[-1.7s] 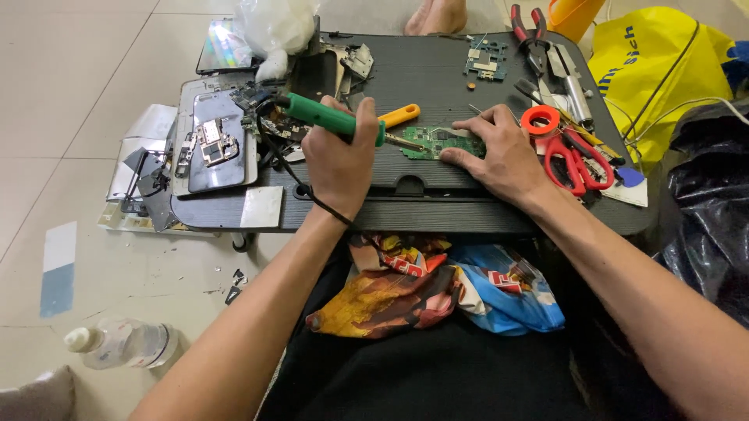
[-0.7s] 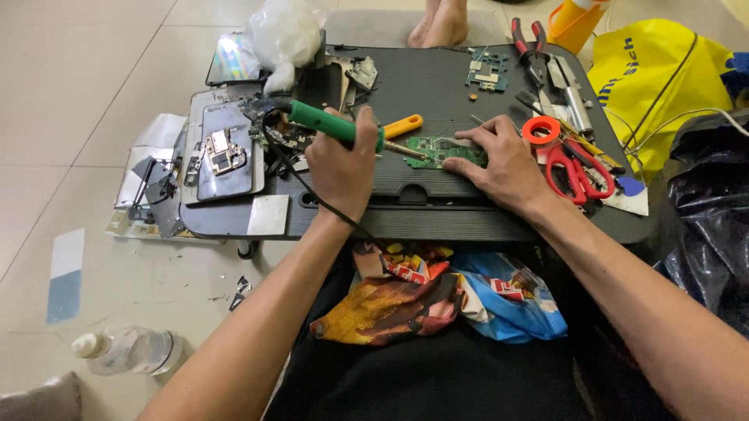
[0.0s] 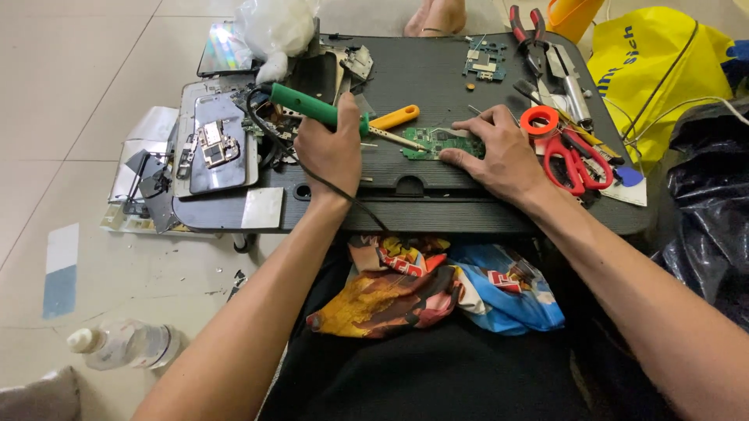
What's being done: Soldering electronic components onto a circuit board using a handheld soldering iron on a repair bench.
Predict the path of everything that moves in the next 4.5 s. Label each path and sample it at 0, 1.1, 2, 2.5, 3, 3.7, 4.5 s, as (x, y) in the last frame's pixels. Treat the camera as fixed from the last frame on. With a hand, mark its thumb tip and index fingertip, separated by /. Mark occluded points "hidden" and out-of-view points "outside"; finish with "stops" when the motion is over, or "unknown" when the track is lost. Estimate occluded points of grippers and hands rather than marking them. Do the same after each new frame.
left hand: (351, 94)/(347, 131) (350, 94)/(351, 133) (353, 96)/(351, 133) (359, 100)/(352, 136) (346, 96)/(346, 131) (366, 98)/(353, 130) (365, 98)/(356, 130)

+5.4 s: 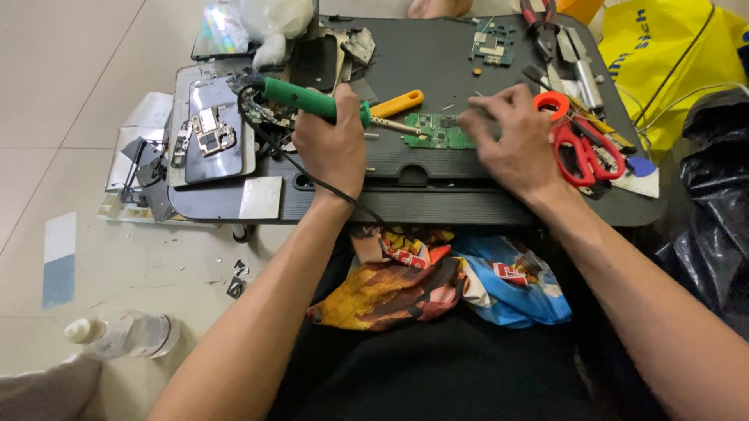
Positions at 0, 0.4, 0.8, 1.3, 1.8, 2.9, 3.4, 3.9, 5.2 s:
green soldering iron: (332, 108) (332, 106) (331, 107) (333, 108) (335, 108) (337, 107) (339, 107) (339, 107) (355, 114)
curved metal tweezers: (488, 123) (484, 132) (483, 132) (480, 132) (482, 136) (484, 134) (473, 124) stops
left hand: (340, 85)/(343, 116) (340, 85)/(345, 115) (338, 87)/(346, 116) (347, 89)/(348, 120) (347, 90)/(351, 119) (348, 90)/(350, 119) (350, 82)/(350, 113) (352, 81)/(352, 114) (377, 90)/(359, 116)
right hand: (459, 116)/(469, 107) (459, 132)/(464, 129) (456, 130)/(465, 130) (455, 128)/(463, 129) (450, 134)/(464, 135) (457, 130)/(467, 132) (461, 125)/(468, 121) (464, 132)/(470, 120) (465, 134)/(470, 124)

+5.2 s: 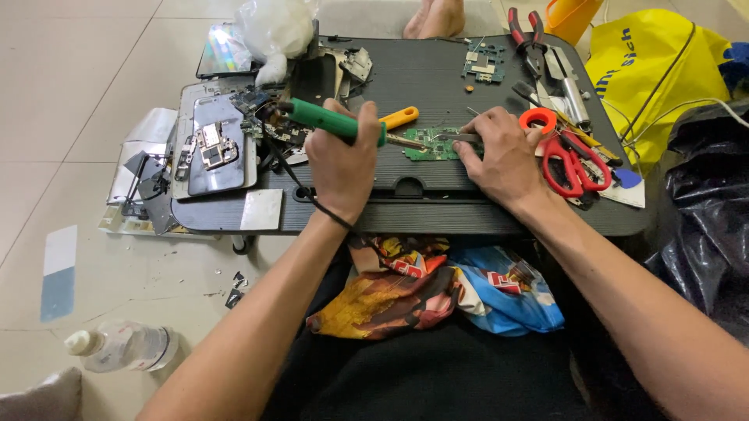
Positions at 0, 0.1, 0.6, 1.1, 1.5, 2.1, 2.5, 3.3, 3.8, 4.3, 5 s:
green soldering iron: (352, 127) (370, 140) (346, 125) (363, 134) (346, 128) (351, 140) (384, 165) (378, 157) (343, 132) stops
left hand: (373, 104)/(356, 130) (400, 115)/(380, 139) (362, 104)/(351, 129) (384, 111)/(370, 133) (357, 103)/(353, 128) (365, 116)/(357, 138) (411, 137)/(389, 153) (405, 131)/(383, 150) (359, 108)/(350, 133) (351, 108)/(342, 137) (352, 108)/(347, 139)

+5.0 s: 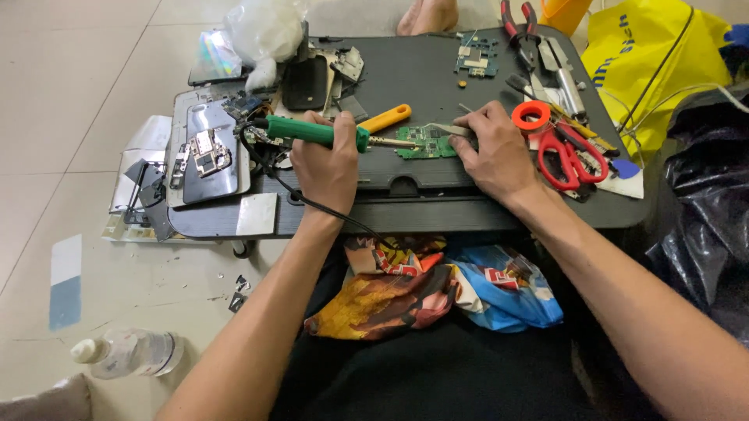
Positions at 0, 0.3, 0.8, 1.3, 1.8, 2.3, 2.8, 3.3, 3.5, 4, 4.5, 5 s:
green soldering iron: (332, 136) (352, 148) (359, 158) (347, 146) (342, 143) (352, 153) (364, 165) (339, 139) (360, 147) (331, 133) (339, 138) (329, 133)
left hand: (342, 111)/(338, 141) (370, 123)/(355, 144) (377, 129)/(363, 149) (362, 122)/(352, 144) (355, 118)/(347, 140) (368, 125)/(355, 148) (383, 135)/(365, 157) (353, 117)/(344, 138) (381, 123)/(368, 144) (345, 114)/(339, 140) (351, 116)/(344, 140) (342, 112)/(335, 138)

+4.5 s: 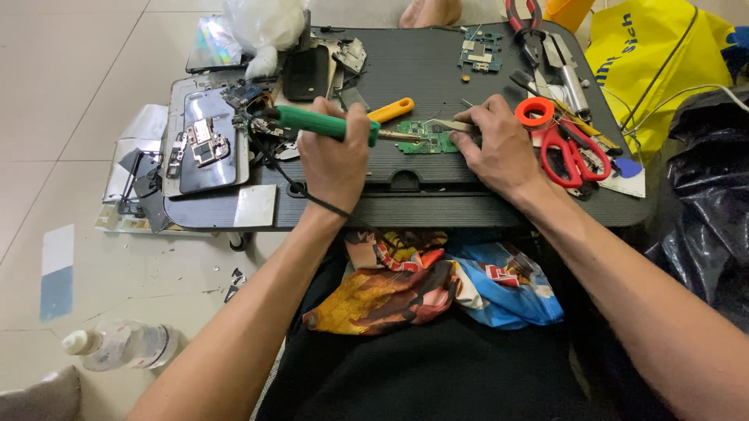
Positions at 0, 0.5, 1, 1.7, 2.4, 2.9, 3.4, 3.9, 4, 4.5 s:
green soldering iron: (343, 129) (332, 124) (332, 121) (332, 124) (329, 116) (329, 115) (334, 117) (338, 120) (333, 116) (333, 113)
left hand: (356, 107)/(348, 131) (347, 103)/(338, 129) (345, 107)/(339, 128) (343, 104)/(339, 126) (344, 108)/(337, 128) (343, 103)/(336, 124) (348, 103)/(341, 123) (347, 102)/(343, 126) (346, 100)/(342, 124) (344, 96)/(339, 125)

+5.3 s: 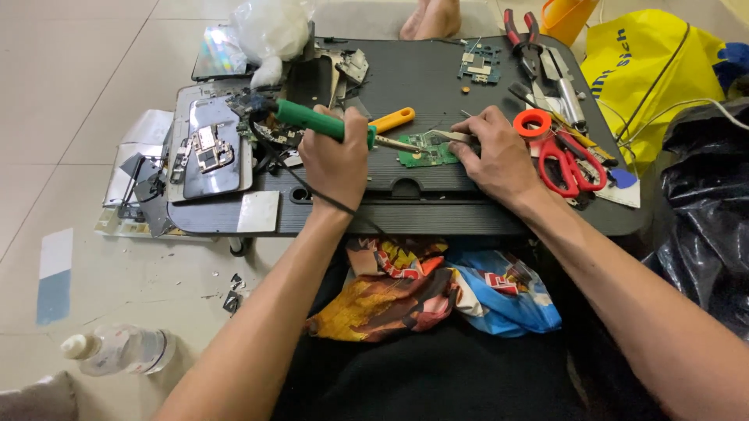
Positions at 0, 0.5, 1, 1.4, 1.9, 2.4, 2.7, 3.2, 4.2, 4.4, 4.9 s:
left hand: (350, 111)/(348, 137) (347, 107)/(352, 135) (355, 111)/(348, 139) (350, 114)/(345, 143) (345, 110)/(347, 145) (351, 110)/(345, 144) (366, 110)/(356, 140) (343, 103)/(344, 135) (350, 108)/(349, 134) (350, 104)/(348, 138) (347, 102)/(347, 128)

